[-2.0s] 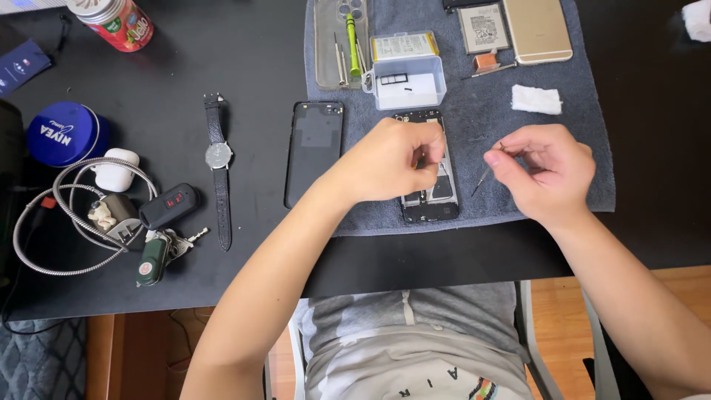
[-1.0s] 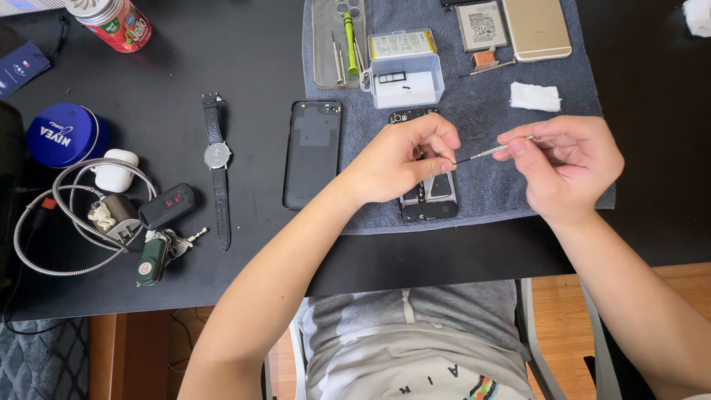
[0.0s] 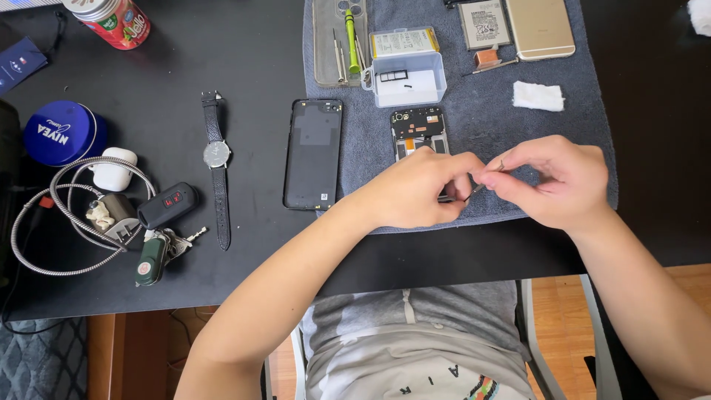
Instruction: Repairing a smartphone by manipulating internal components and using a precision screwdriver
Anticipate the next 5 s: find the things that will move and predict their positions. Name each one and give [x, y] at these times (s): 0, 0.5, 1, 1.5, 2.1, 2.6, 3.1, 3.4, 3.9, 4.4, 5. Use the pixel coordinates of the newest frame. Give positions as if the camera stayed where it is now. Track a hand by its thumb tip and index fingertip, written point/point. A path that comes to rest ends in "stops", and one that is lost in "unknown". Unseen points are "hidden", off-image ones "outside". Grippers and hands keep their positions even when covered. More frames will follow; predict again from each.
silver precision screwdriver: [487, 180] [474, 193] stops
opened smartphone with exposed internals: [422, 147] [424, 145] [423, 146] [421, 146] [435, 177] stops
left hand: [454, 201]/[479, 187] [453, 207]/[471, 195] [452, 210]/[471, 199] [450, 204]/[472, 194] [437, 168]/[456, 160] [436, 164]/[453, 157] [435, 165]/[449, 163] stops
right hand: [482, 179]/[505, 163] [477, 187]/[491, 174] [480, 195]/[486, 186] [476, 193]/[485, 185] [471, 197]/[487, 192] [467, 196]/[487, 189] [466, 199]/[488, 189] [468, 195]/[487, 189] [466, 198]/[484, 190] [471, 196]/[486, 190] [464, 201]/[486, 191]

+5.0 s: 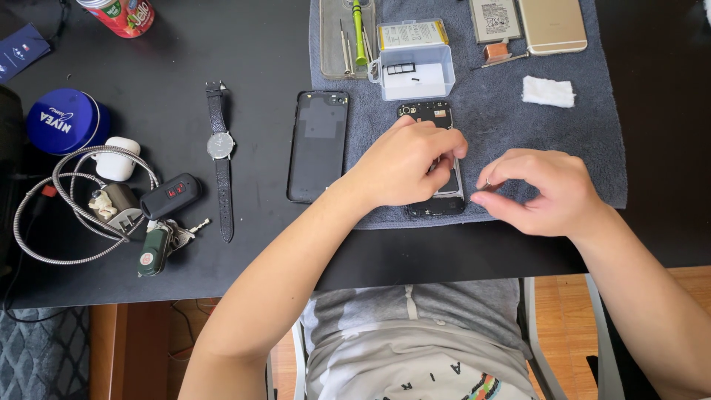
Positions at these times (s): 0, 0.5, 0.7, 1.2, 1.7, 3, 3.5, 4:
silver precision screwdriver: [479, 193] [479, 191] [477, 191] [480, 188] [489, 172] stops
opened smartphone with exposed internals: [441, 172] [441, 172] [442, 172] [435, 158] stops
left hand: [441, 161]/[454, 163] [441, 161]/[453, 163] [442, 161]/[454, 162] [429, 118]/[437, 110] [380, 79]/[384, 78] [398, 66]/[407, 66] [407, 60]/[418, 61] [389, 69]/[403, 75]
right hand: [470, 196]/[494, 186] [473, 192]/[491, 190] [471, 191]/[490, 191] [479, 183]/[498, 174] [491, 167]/[514, 156] stops

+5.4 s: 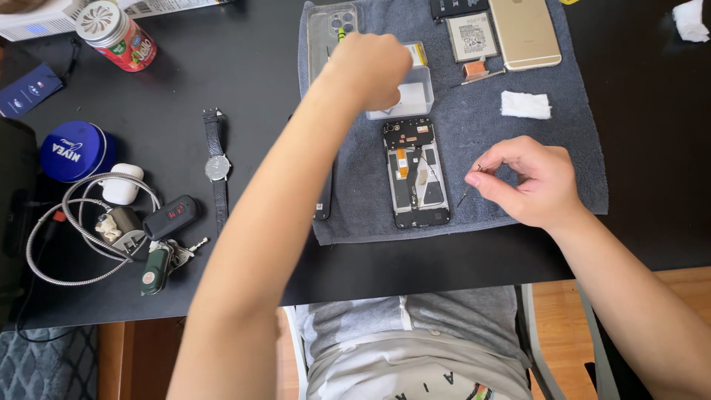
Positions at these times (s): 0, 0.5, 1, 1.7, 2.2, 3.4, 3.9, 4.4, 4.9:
silver precision screwdriver: [469, 186] [460, 187] [461, 186] [448, 180] [449, 180] [416, 197] [412, 202] [408, 204] [399, 206]
left hand: [383, 86]/[385, 81] [371, 157]/[363, 160] [375, 158]/[383, 159] [395, 192]/[400, 177] [405, 193]/[407, 177] [398, 221]/[407, 207] [400, 221]/[406, 208] [390, 206]/[405, 194] [373, 174]/[385, 168]
right hand: [469, 179]/[486, 166] [466, 177]/[475, 166] [468, 175]/[478, 165] [458, 168]/[482, 163] [469, 172]/[493, 170] [419, 191]/[429, 184] [416, 195]/[422, 191] [410, 198]/[414, 195] [400, 199]/[398, 195]

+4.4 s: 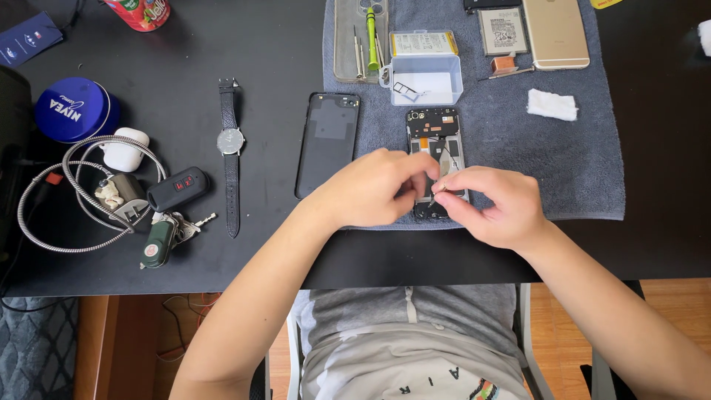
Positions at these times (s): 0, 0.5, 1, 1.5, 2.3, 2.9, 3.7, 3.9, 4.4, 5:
left hand: [415, 197]/[433, 186] [401, 164]/[413, 158] [399, 164]/[412, 161] [400, 164]/[412, 163] stops
right hand: [438, 191]/[444, 187] [428, 191]/[427, 187] [427, 190]/[433, 185] stops

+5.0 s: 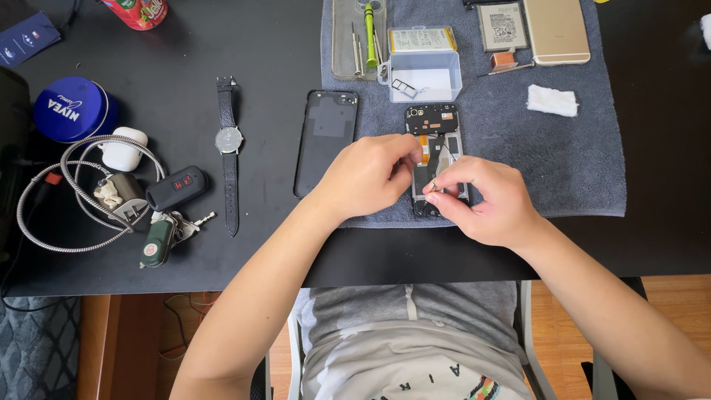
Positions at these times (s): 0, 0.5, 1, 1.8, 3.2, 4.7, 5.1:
silver precision screwdriver: [430, 197] [430, 194] [495, 150] [521, 147] stops
opened smartphone with exposed internals: [437, 158] [437, 157] [438, 160] [430, 161] [447, 178] [427, 181] [426, 181]
folded white cleaning wipe: [551, 100] [551, 100] [551, 100] [549, 103] [516, 150] [457, 182] [453, 187]
left hand: [401, 167]/[415, 165] [401, 167]/[415, 167] [396, 169]/[412, 167] [414, 178]/[401, 186] [439, 234]/[434, 159] [392, 188]/[424, 152] [393, 196]/[424, 152]
right hand: [429, 190]/[434, 185] [430, 191]/[435, 184] [490, 141]/[513, 122] [535, 124]/[544, 92] [500, 162]/[519, 165] [472, 187]/[461, 194] [468, 192]/[456, 197]

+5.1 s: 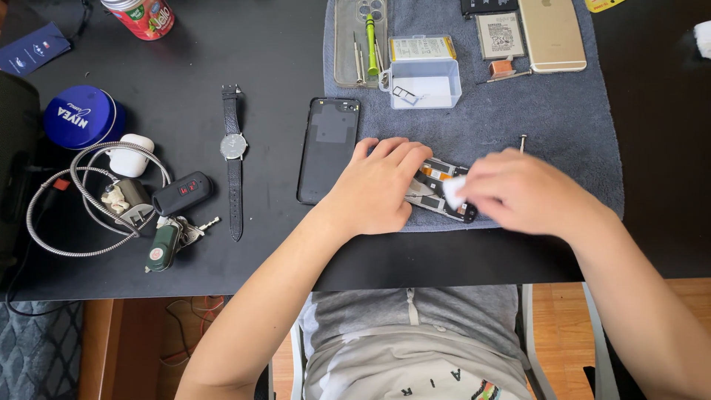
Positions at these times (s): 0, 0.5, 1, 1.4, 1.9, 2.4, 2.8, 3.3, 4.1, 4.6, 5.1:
folded white cleaning wipe: [454, 191] [450, 215] [450, 201] [451, 186] [445, 201] [446, 200] [451, 180] [445, 199] [445, 197] [456, 180] [450, 174]
left hand: [395, 200]/[426, 157] [396, 199]/[426, 157] [396, 201]/[425, 159] [393, 202]/[426, 159] [394, 203]/[427, 159] [407, 209]/[429, 158] [409, 211]/[429, 160] [410, 211]/[430, 159] [393, 209]/[424, 153] [391, 212]/[425, 157] [394, 215]/[432, 157]
right hand: [469, 196]/[458, 201] [466, 220]/[454, 224] [464, 207]/[455, 213] [468, 192]/[469, 205] [462, 204]/[465, 215] [462, 204]/[465, 215] [467, 185]/[470, 196] [462, 202]/[463, 212] [462, 200]/[465, 212] [473, 188]/[478, 200] [466, 180]/[470, 191]

